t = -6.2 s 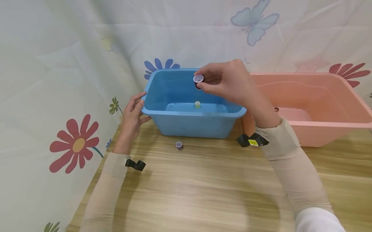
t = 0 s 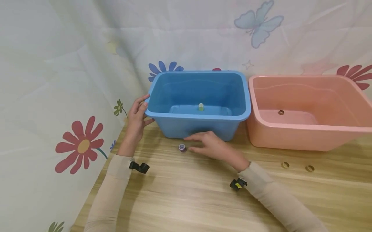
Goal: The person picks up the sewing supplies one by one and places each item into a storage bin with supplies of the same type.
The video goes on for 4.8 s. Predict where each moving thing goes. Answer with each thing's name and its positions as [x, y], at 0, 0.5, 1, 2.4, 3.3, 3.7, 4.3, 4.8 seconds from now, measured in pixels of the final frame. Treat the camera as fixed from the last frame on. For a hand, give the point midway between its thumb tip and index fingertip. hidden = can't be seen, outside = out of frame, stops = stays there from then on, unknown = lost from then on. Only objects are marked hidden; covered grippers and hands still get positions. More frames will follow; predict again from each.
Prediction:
purple thread spool: [183, 148] [183, 148] [182, 148] [187, 144] [195, 142] [205, 144] [210, 135] [211, 119]
right hand: [184, 144] [180, 145] [178, 146] [182, 145] [190, 144] [200, 146] [205, 137] [206, 120]

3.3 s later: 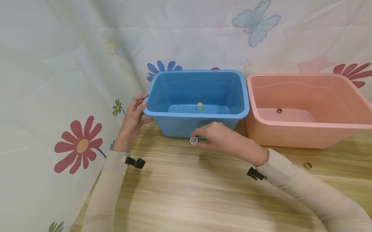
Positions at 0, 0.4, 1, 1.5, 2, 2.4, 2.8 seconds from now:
purple thread spool: [194, 140] [204, 142] [209, 134] [210, 117] [211, 97] [210, 86] [211, 77]
right hand: [189, 143] [199, 144] [204, 136] [205, 119] [206, 101] [205, 91] [206, 82]

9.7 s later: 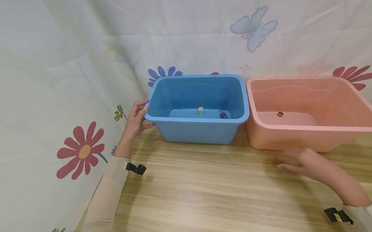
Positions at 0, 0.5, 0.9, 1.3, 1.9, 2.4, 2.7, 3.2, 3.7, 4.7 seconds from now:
gold thimble ring: [285, 167] [285, 167] [285, 167] [286, 165] [288, 158] [287, 154] [286, 153] [285, 152] [287, 146] [272, 138]
right hand: [268, 161] [276, 166] [276, 165] [278, 164] [276, 158] [279, 157] [279, 155] [278, 153] [279, 148] [264, 140]

